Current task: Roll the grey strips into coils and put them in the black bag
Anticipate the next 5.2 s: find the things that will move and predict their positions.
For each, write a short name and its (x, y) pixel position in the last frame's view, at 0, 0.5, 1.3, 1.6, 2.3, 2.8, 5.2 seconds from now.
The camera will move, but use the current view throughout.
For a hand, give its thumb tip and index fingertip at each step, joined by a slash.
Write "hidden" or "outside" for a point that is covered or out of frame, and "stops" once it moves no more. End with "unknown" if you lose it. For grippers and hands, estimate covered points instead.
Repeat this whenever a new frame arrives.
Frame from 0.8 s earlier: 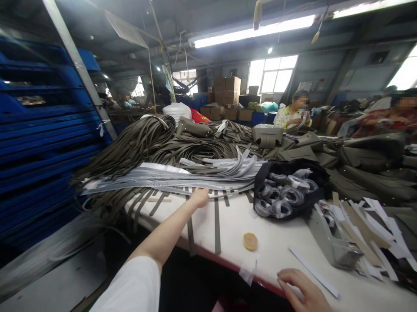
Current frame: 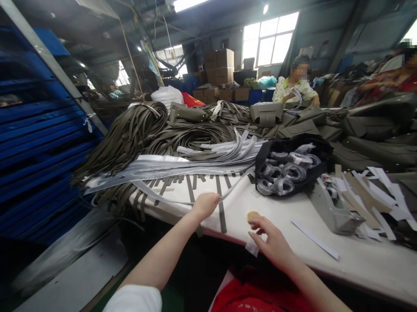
grey strip in clear sleeve: (199, 204) (190, 212) (183, 254) (206, 262) (245, 303) (246, 300) (216, 234)
left hand: (218, 198)/(216, 202) (212, 201)/(213, 204) (147, 224)/(147, 223) (196, 249)/(193, 254) (233, 307)/outside (221, 309)/outside (227, 253)/(224, 225)
right hand: (252, 233)/(248, 227) (250, 231)/(247, 234) (243, 283)/(245, 290) (247, 287)/(240, 262) (270, 311)/outside (274, 293)/(283, 304) (244, 299)/(241, 303)

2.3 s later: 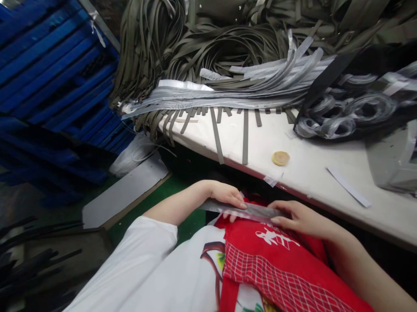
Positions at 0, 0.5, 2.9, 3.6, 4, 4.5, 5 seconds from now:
grey strip in clear sleeve: (254, 211) (256, 209) (240, 158) (222, 138) (248, 163) (220, 117) (223, 116)
left hand: (244, 210)/(236, 220) (234, 209)/(229, 221) (250, 175)/(251, 152) unknown
right hand: (274, 220)/(273, 220) (283, 211)/(286, 219) (258, 208)/(252, 210) (257, 206)/(251, 213) (274, 179)/(274, 157) (299, 159)/(288, 175) (299, 221)/(284, 231)

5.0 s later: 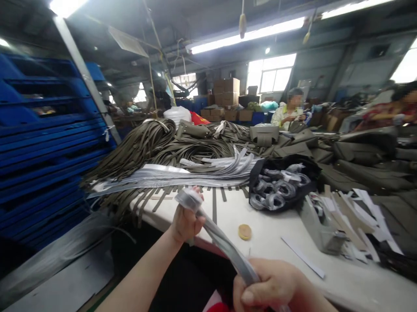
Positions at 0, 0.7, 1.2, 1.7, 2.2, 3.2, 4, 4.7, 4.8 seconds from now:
grey strip in clear sleeve: (191, 202) (202, 208) (220, 205) (232, 239) (247, 295) outside (244, 308) outside outside
white and brown paper strip: (303, 257) (303, 257) (303, 257) (303, 257) (303, 257) (281, 245) (282, 245) (283, 249) (284, 250)
left hand: (206, 218)/(204, 202) (197, 194)/(201, 206) (233, 217)/(229, 214) (224, 214)/(236, 243) (248, 272)/(254, 268) (247, 284)/(250, 298) (251, 281)/(252, 296) (251, 285)/(253, 299) (252, 286)/(253, 299)
right hand: (245, 289)/outside (251, 233)/(249, 247) (241, 239)/(240, 251) (243, 235)/(240, 242) (249, 286)/(249, 288) (295, 256)/(296, 256) (293, 255)/(291, 254) (296, 247)/(295, 250) (297, 248)/(294, 248)

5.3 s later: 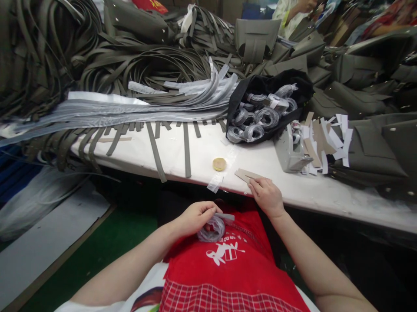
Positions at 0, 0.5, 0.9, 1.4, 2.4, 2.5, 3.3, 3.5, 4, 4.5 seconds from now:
grey strip in clear sleeve: (212, 228) (212, 227) (211, 227) (211, 223) (208, 230) (209, 228) (209, 225) (210, 228) (211, 212) (225, 210)
white and brown paper strip: (251, 174) (250, 173) (259, 167) stops
white paper band: hidden (248, 176) (258, 165) (239, 192) (213, 222) (214, 213) (209, 212) (212, 215) (216, 208) (226, 208)
left hand: (218, 209)/(220, 216) (218, 209)/(221, 216) (217, 208)/(220, 215) (217, 206)/(220, 212) (215, 215)/(213, 221) (215, 215)/(213, 219) (212, 218)/(207, 212) (214, 219)/(209, 212) (213, 208)/(218, 201) (227, 209)/(228, 201)
right hand: (252, 185)/(248, 181) (254, 183)/(252, 184) (262, 174)/(261, 174) (248, 199)/(247, 202) (214, 206)/(217, 213) (213, 201)/(217, 217) (210, 213)/(209, 213) (210, 215)/(211, 216) (229, 213)/(216, 200) (311, 151)/(305, 156)

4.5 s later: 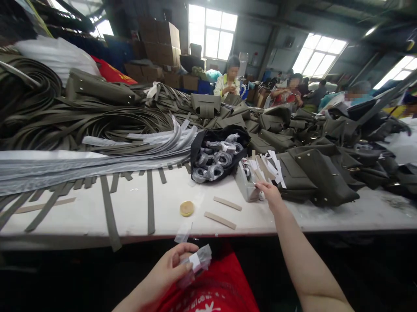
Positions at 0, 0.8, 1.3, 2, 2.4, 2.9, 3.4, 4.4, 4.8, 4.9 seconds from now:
grey strip in clear sleeve: (195, 264) (200, 232) (199, 230) (204, 182) (215, 174) stops
grey strip in clear sleeve: hidden hidden hidden hidden hidden (141, 168) (124, 242) (74, 310) (78, 294) (109, 282)
white paper band: (195, 262) (199, 236) (195, 237) hidden hidden hidden hidden hidden hidden hidden
left hand: (195, 262)/(198, 251) (202, 241)/(198, 226) (194, 235)/(196, 231) (190, 246)/(190, 229) (162, 222)/(164, 213) (157, 169)/(154, 166) (180, 237)/(175, 243) outside outside (55, 278)/(47, 291)
right hand: (259, 181)/(257, 186) (205, 242)/(207, 248) (198, 247)/(197, 251) (197, 193)/(197, 183) (210, 200)/(210, 188) (231, 211)/(232, 203) (193, 199)/(186, 199) (182, 265)/(181, 271) unknown

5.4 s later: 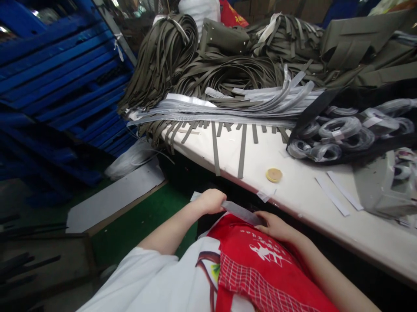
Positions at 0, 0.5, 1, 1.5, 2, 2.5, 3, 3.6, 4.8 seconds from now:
grey strip in clear sleeve: (238, 211) (239, 217) (248, 216) (258, 190) (231, 174) (264, 203) (261, 177) (263, 207) (235, 140)
left hand: (226, 209)/(223, 207) (236, 213)/(226, 226) (242, 212)/(230, 224) (245, 189)/(247, 193) (240, 186)/(253, 170) (268, 185)/(271, 222) (274, 202)/(267, 184) (266, 190)/(265, 225) (226, 128)/(246, 136)
right hand: (254, 225)/(252, 220) (253, 219)/(261, 228) (253, 226)/(250, 218) (280, 199)/(277, 208) (249, 232)/(242, 238) (269, 213)/(265, 186) (292, 234)/(275, 233) (272, 217)/(261, 199) (257, 207)/(249, 210)

